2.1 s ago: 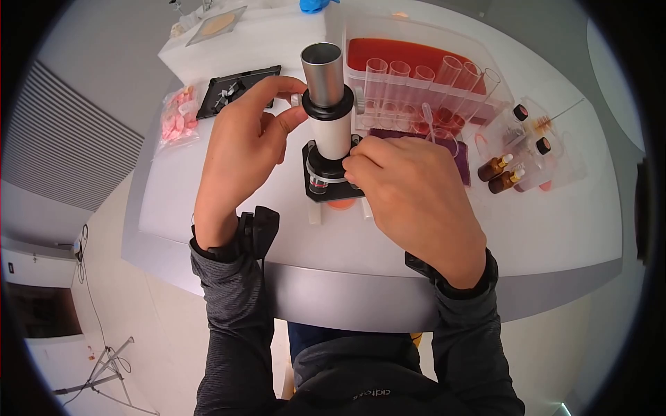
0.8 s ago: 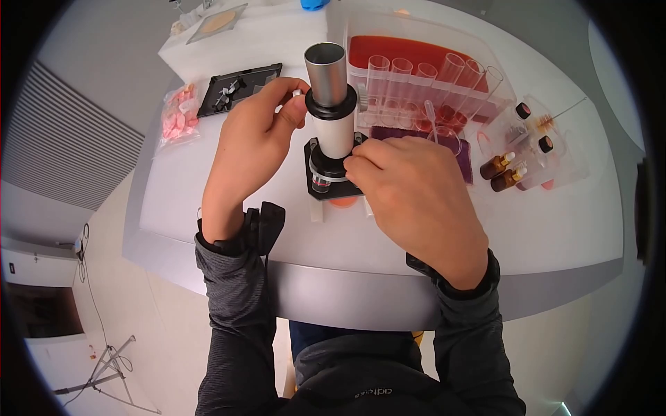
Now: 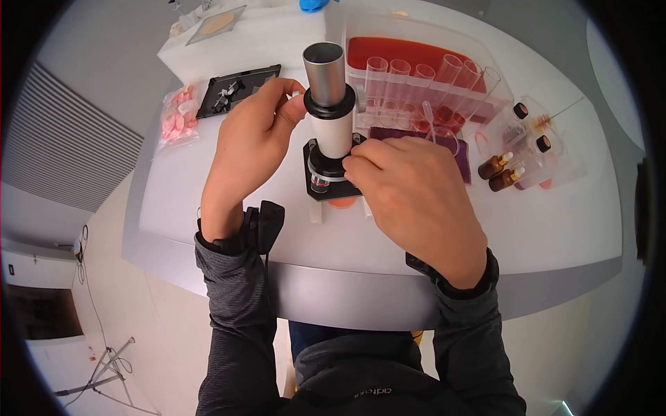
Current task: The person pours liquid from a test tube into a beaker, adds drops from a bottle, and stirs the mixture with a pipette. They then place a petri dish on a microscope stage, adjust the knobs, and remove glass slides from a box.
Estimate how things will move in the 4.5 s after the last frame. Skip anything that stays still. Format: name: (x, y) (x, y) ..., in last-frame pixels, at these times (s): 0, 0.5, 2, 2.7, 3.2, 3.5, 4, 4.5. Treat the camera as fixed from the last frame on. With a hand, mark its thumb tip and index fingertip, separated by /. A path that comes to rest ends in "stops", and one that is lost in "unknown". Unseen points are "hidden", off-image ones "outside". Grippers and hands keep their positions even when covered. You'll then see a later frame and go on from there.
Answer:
left hand: (301, 98)/(296, 95) (303, 107)/(298, 96) (297, 118)/(300, 97) (298, 111)/(297, 94) (301, 112)/(303, 94) (309, 112)/(312, 96) (298, 102)/(311, 93) (290, 95)/(312, 112)
right hand: (370, 182)/(363, 170) (367, 179)/(364, 170) (372, 182)/(371, 178) (341, 186)/(356, 169) (333, 179)/(354, 164) (335, 179)/(361, 177) (341, 175)/(364, 174) (344, 155)/(364, 161)

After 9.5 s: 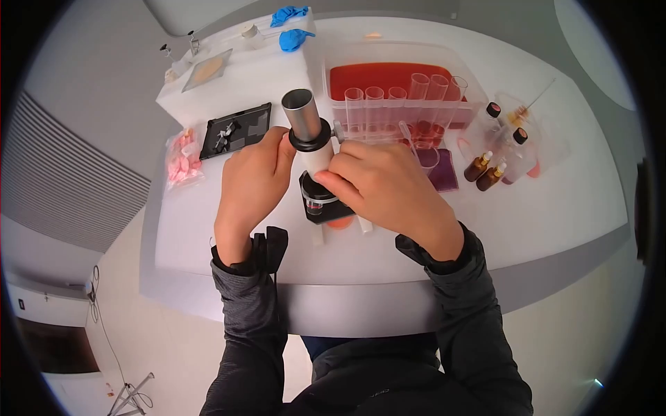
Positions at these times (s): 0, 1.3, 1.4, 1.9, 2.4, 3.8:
left hand: (291, 138)/(286, 141) (292, 140)/(295, 137) (292, 133)/(298, 141) (288, 141)/(288, 142) (293, 142)/(288, 145) (293, 154)/(288, 152)
right hand: (325, 180)/(344, 176) (344, 172)/(349, 151) (340, 172)/(347, 149) (333, 175)/(350, 150) (333, 178)/(342, 148) (337, 186)/(329, 139)

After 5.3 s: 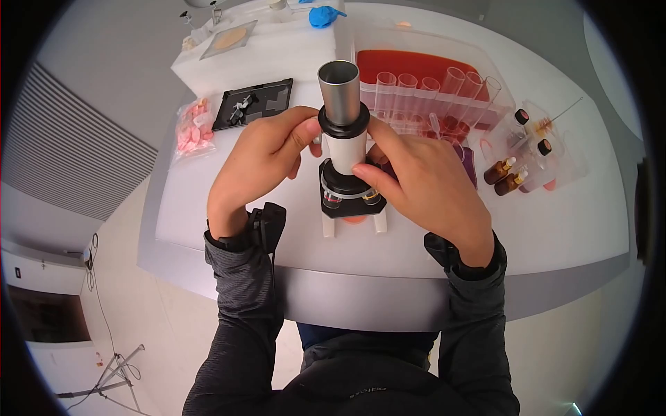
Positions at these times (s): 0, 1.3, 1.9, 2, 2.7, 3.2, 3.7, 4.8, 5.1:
left hand: (321, 126)/(322, 131) (324, 140)/(321, 121) (323, 141)/(319, 118) (324, 140)/(319, 117) (323, 142)/(318, 120) (325, 141)/(320, 120) (323, 139)/(331, 110) stops
right hand: (365, 169)/(363, 122) (365, 171)/(362, 121) (365, 173)/(363, 125) (364, 174)/(362, 125) (363, 176)/(363, 127) (357, 178)/(357, 117) (355, 211)/(372, 126) (380, 191)/(392, 164) (358, 218)/(381, 167)

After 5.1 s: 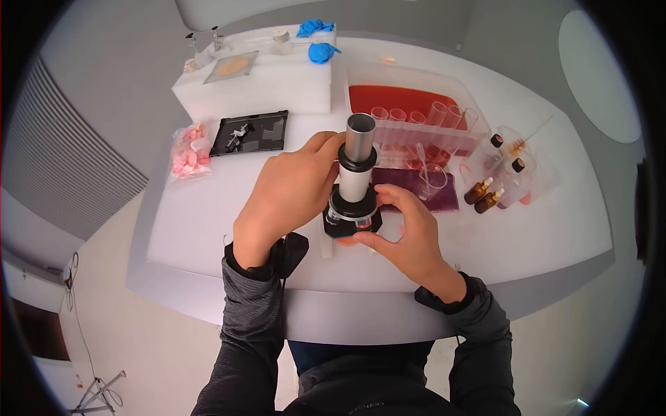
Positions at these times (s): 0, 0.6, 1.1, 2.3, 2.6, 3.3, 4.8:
left hand: (329, 167)/(342, 141) (331, 171)/(337, 142) (334, 170)/(331, 141) (331, 154)/(324, 158) (333, 162)/(326, 153) (331, 167)/(326, 151) (331, 153)/(322, 157)
right hand: (361, 235)/(381, 189) (365, 228)/(368, 186) (370, 229)/(378, 201) (375, 225)/(379, 207) (377, 225)/(380, 205) (376, 225)/(378, 204) (374, 219)/(380, 198)

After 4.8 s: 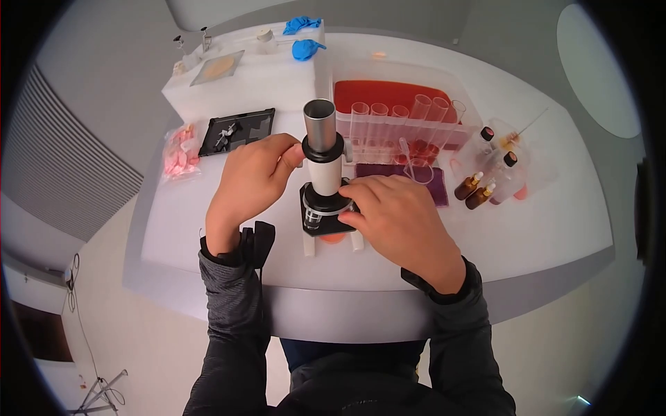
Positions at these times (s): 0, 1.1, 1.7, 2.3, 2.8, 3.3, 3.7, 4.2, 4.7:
right hand: (347, 217)/(351, 196) (347, 219)/(353, 198) (346, 218)/(355, 198) (347, 219)/(355, 197) (338, 222)/(349, 189) (348, 198)/(352, 177) (352, 214)/(352, 182) (345, 220)/(349, 182) (352, 217)/(352, 184)

